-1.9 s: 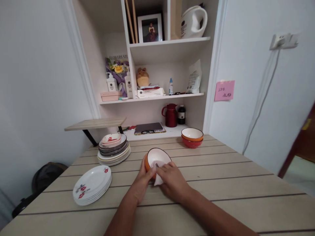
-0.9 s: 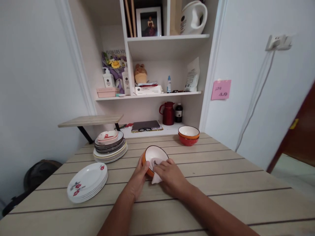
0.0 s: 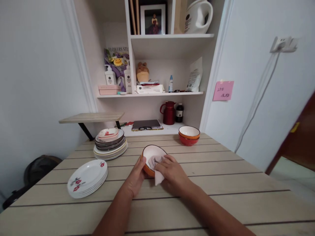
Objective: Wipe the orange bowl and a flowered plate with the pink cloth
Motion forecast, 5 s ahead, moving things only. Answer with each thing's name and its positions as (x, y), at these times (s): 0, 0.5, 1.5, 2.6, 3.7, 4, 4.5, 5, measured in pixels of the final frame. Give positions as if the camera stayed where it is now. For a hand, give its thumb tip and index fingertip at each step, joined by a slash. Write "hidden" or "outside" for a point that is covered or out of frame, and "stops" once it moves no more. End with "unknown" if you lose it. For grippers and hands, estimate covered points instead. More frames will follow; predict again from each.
left hand: (146, 157)/(153, 154) (153, 163)/(152, 150) (153, 161)/(150, 150) (148, 158)/(150, 149) (147, 157)/(149, 150) (155, 162)/(150, 150) (149, 159)/(152, 153) (152, 159)/(148, 150)
right hand: (163, 178)/(156, 174) (160, 181)/(152, 176) (161, 180)/(155, 175) (161, 178)/(157, 175) (156, 180)/(154, 177) (157, 179)/(153, 175) (165, 176)/(157, 175) (155, 178)/(156, 176)

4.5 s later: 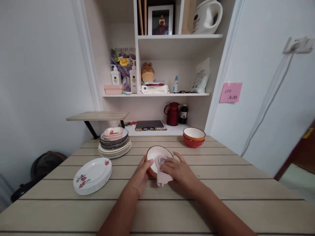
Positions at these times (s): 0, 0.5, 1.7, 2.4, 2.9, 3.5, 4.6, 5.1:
left hand: (154, 159)/(156, 153) (157, 159)/(153, 150) (154, 156)/(153, 150) (158, 161)/(153, 150) (159, 165)/(157, 152) (157, 163)/(156, 151) (154, 158)/(157, 153) (157, 158)/(157, 151)
right hand: (169, 177)/(161, 176) (159, 179)/(160, 176) (163, 180)/(160, 177) (157, 177)/(156, 173) (172, 164)/(166, 159) (163, 183)/(161, 180) (161, 181)/(162, 179) (158, 180)/(160, 178)

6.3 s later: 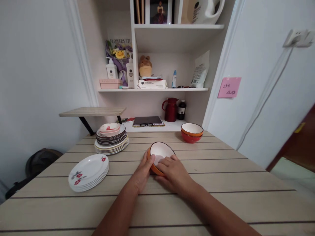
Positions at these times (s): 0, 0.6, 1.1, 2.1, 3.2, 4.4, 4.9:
left hand: (155, 153)/(155, 145) (164, 163)/(158, 145) (161, 162)/(156, 146) (157, 156)/(155, 147) (165, 162)/(154, 146) (153, 153)/(154, 148) (152, 150)/(157, 151)
right hand: (156, 178)/(157, 173) (158, 172)/(160, 172) (163, 174)/(159, 171) (165, 169)/(158, 171) (159, 171)/(159, 172) (162, 175)/(156, 172) (167, 173)/(159, 173)

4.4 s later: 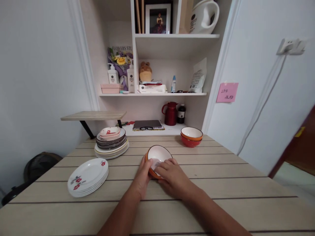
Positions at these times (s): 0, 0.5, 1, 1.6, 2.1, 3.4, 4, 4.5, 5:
left hand: (153, 158)/(153, 153) (151, 155)/(157, 156) (154, 158)/(151, 151) (150, 154)/(155, 153) (151, 156)/(146, 149) (154, 159)/(148, 148) (154, 160)/(150, 150) (150, 156)/(153, 152) (159, 164)/(154, 151)
right hand: (161, 181)/(156, 177) (166, 178)/(159, 178) (161, 179)/(155, 176) (169, 178)/(158, 177) (168, 179)/(158, 175) (167, 176)/(157, 171) (164, 178)/(155, 174) (163, 177)/(158, 176) (158, 182)/(153, 176)

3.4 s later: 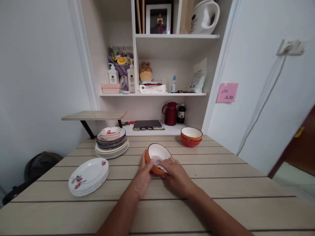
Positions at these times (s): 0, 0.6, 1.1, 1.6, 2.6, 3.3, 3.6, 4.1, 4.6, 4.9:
pink cloth: (157, 162) (155, 164) (157, 164) (158, 164) (159, 164) (158, 166) (159, 162) (160, 171) (160, 165) (160, 169)
left hand: (154, 158)/(148, 148) (154, 160)/(150, 150) (150, 156)/(153, 152) (159, 164)/(154, 150) unknown
right hand: (167, 175)/(157, 171) (164, 178)/(155, 174) (162, 177)/(158, 175) (158, 182)/(153, 176) (163, 178)/(156, 175) (166, 174)/(158, 173) (162, 177)/(156, 172) stops

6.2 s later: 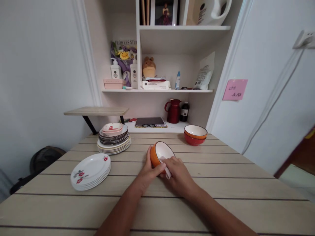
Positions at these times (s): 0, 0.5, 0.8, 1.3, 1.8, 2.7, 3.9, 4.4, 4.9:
pink cloth: (166, 168) (167, 169) (162, 164) (161, 166) (160, 165) (163, 163) (163, 164) (162, 164) (159, 165)
left hand: (165, 163)/(151, 146) (165, 165)/(159, 148) (155, 154)/(158, 151) (160, 158)/(156, 147) (160, 160)/(157, 147) (162, 157)/(153, 145) (162, 157)/(155, 145) (157, 156)/(153, 146) (152, 151)/(153, 144)
right hand: (163, 172)/(159, 166) (167, 179)/(164, 174) (158, 179)/(162, 172) (159, 176)/(159, 171) (160, 172)/(161, 177) (165, 173)/(162, 172) (167, 173)/(162, 171) (174, 171)/(162, 169) (165, 173)/(162, 175)

